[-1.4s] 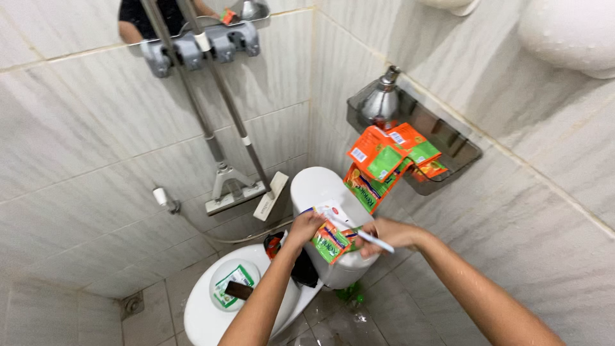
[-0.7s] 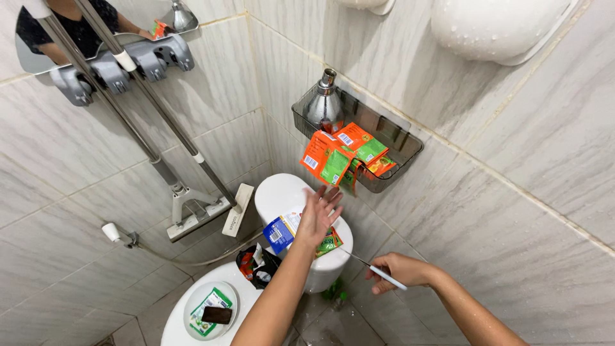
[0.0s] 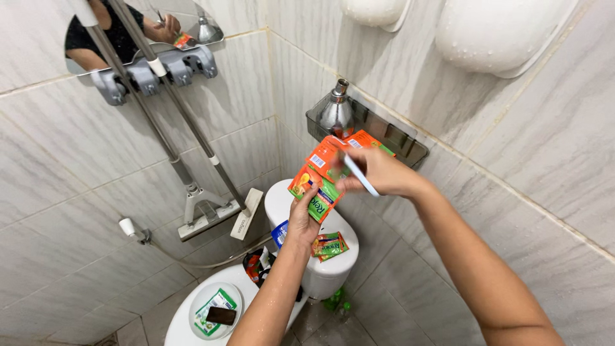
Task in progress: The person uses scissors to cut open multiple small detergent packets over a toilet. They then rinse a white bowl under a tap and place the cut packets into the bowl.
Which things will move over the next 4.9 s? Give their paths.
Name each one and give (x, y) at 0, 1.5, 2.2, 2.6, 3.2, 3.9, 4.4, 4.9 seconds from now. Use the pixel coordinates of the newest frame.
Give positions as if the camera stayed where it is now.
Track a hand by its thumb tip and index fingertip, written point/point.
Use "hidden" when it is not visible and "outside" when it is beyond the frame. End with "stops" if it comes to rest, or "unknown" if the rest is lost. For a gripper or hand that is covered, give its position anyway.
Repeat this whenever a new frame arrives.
white-handled scissors: (352, 166) (366, 225) (363, 223) (357, 218) (349, 214) (343, 209) (339, 205) (339, 205)
strip of orange-green sachets: (332, 171) (354, 166) (355, 167) (356, 168) (357, 168) (361, 166) (365, 162) (370, 157)
left hand: (315, 187)/(315, 177) (331, 201)/(325, 191) (333, 203)/(329, 195) (334, 206)/(332, 199) (334, 210)/(333, 202) (319, 195)/(321, 195) (324, 204)/(325, 201) (325, 211)/(329, 209)
right hand: (338, 197)/(332, 169) (360, 246)/(358, 235) (354, 241)/(356, 235) (348, 232)/(349, 229) (337, 225)/(341, 219) (332, 221)/(332, 207) (330, 217)/(333, 211) (332, 219)/(334, 212)

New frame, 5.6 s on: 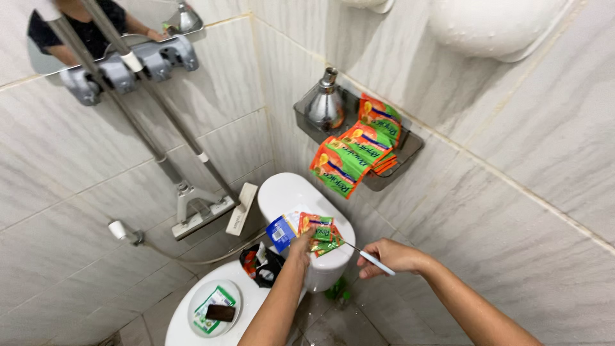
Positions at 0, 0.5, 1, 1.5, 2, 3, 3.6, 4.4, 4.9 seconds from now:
white-handled scissors: (364, 255) (388, 226) (381, 207) (372, 210) (368, 208) (360, 207) (359, 207) (372, 218) (364, 215)
strip of orange-green sachets: (360, 147) (357, 149) (354, 156) (353, 159) (351, 159) (360, 165) (369, 165) (367, 171) (373, 162)
single orange-green sachet: (316, 227) (315, 230) (312, 240) stops
single orange-green sachet: hidden hidden hidden hidden hidden (326, 199) (332, 200) (340, 215) (338, 217)
left hand: (314, 226)/(314, 227) (337, 172)/(340, 172) (330, 186)/(327, 176) (332, 190)/(327, 176) (333, 192)/(327, 180) (343, 209)/(337, 191) (314, 188)/(319, 182) (335, 193)/(338, 201) (329, 190)/(335, 196)
right hand: (362, 278)/(364, 268) (380, 249)/(379, 236) (377, 226)/(371, 224) (365, 228)/(363, 224) (362, 224)/(365, 225) (351, 220)/(354, 223) (350, 221)/(357, 217) (352, 231)/(341, 200) (345, 225)/(342, 208)

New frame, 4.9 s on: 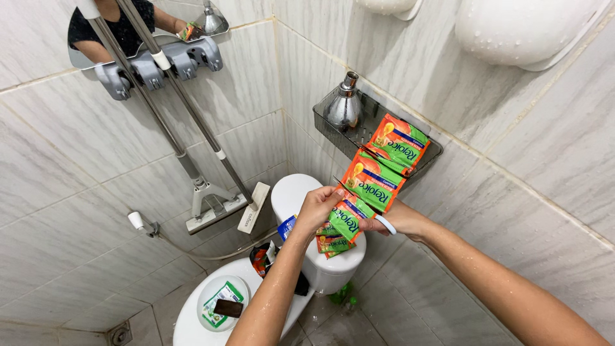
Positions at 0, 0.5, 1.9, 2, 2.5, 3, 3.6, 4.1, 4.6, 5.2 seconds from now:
white-handled scissors: (377, 216) (364, 209) (399, 251) (403, 247) (387, 267) (406, 287) (440, 230) (414, 168) (414, 248) (392, 225)
strip of orange-green sachets: (386, 165) (384, 158) (384, 158) (384, 158) (384, 158) (384, 158) (376, 161) (360, 170) (362, 174) (366, 177)
left hand: (342, 191)/(347, 197) (344, 197)/(348, 203) (340, 190)/(353, 196) (344, 189)/(354, 195) (347, 226)/(333, 215) (335, 220)/(326, 215) (366, 170)/(367, 168) (353, 182)/(355, 172) (360, 194)/(352, 187) (361, 202)/(352, 190)
right hand: (358, 225)/(354, 209) (357, 232)/(350, 200) (397, 281)/(388, 262) (400, 278)/(390, 258) (378, 289)/(381, 271) (392, 303)/(395, 289) (425, 260)/(414, 224) (395, 191)/(394, 149) (408, 278)/(406, 263) (386, 245)/(381, 238)

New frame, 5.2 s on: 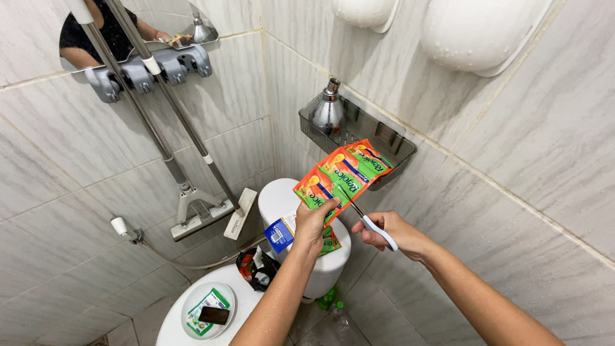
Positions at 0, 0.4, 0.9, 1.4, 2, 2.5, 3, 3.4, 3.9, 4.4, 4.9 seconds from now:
white-handled scissors: (366, 219) (367, 220) (363, 216) (361, 215) (356, 213) (354, 214) (346, 204) stops
strip of orange-green sachets: (343, 177) (343, 177) (345, 178) (345, 178) (347, 180) (346, 181) (356, 178) (359, 175) stops
left hand: (338, 199)/(331, 189) (338, 200)/(331, 190) (340, 203)/(333, 192) (330, 191)/(328, 186) (334, 196)/(333, 191) (333, 199)/(332, 193) (322, 195)/(321, 191) (320, 186)/(323, 190) (322, 192)/(323, 193) stops
right hand: (360, 237)/(357, 233) (360, 238)/(361, 235) (357, 234)/(358, 230) (354, 234)/(358, 233) (344, 226)/(353, 228) (338, 222)/(341, 217) (338, 220)/(336, 206) (339, 220)/(332, 205) (336, 225)/(327, 195) (340, 222)/(329, 194) (335, 227)/(336, 210)

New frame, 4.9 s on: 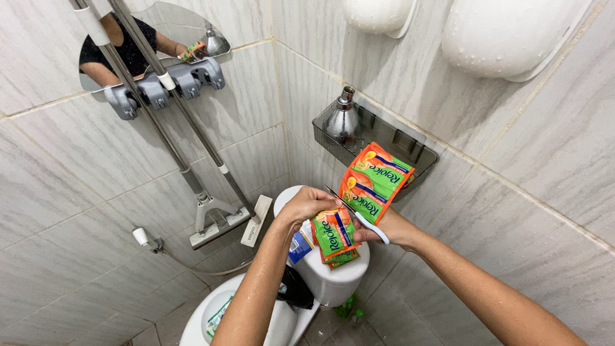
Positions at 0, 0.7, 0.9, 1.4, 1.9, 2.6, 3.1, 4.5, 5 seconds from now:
white-handled scissors: (358, 215) (371, 223) (379, 240) (410, 216) (383, 225) (376, 222) (374, 221) (381, 223) (389, 226)
strip of orange-green sachets: (376, 181) (375, 179) (375, 179) (363, 177) (357, 176) (359, 178) (364, 181) (368, 193) (376, 193)
single orange-green sachet: (334, 234) (338, 233) (356, 240) stops
left hand: (339, 204)/(339, 207) (323, 219)/(323, 225) (325, 223)/(315, 226) (352, 189)/(354, 186) (349, 188)/(341, 177) (351, 196)/(344, 185) (355, 205)/(351, 193) (355, 204)/(353, 203) (349, 207)/(358, 188)
right hand: (351, 239)/(352, 220) (362, 240)/(360, 239) (373, 263)/(371, 255) (405, 249)/(395, 228) (375, 244)/(373, 236) (366, 241)/(370, 239) (365, 234)/(364, 234) (376, 240)/(383, 241) (386, 244)/(386, 240)

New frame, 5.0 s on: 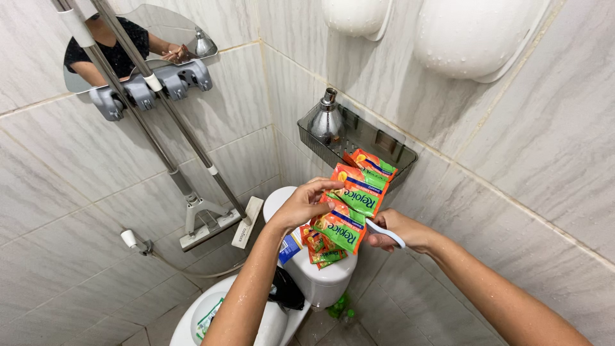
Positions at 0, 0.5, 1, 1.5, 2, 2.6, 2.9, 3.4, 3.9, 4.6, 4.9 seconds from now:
white-handled scissors: (372, 225) (379, 232) (382, 235) (373, 231) (357, 214) (363, 205) (368, 224) (374, 238) (384, 234) (367, 220) (365, 216)
strip of orange-green sachets: (358, 192) (362, 193) (365, 191) (370, 185) (372, 184) (364, 173) (364, 173) (355, 171) (351, 173) (347, 178) (349, 179)
single orange-green sachet: (340, 226) (344, 229) (346, 231) (346, 228) (346, 236) (310, 229) (317, 235) hidden hidden hidden hidden
left hand: (333, 206)/(342, 187) (335, 215)/(350, 191) (341, 220)/(353, 185) (345, 223)/(358, 192) (346, 230)/(359, 194) (308, 220)/(306, 211) (306, 248)/(294, 245) (347, 182)/(350, 183) (333, 195)/(326, 185) (341, 198)/(330, 186) (345, 202)/(337, 189)
right hand: (369, 242)/(370, 239) (368, 244)/(350, 218) (367, 247)/(344, 203) (362, 240)/(344, 205) (364, 235)/(350, 200) (348, 219)/(348, 212) (355, 242)/(356, 232) (366, 265)/(361, 246) (376, 253)/(372, 243) (359, 235)/(358, 236) (357, 232)/(355, 231)

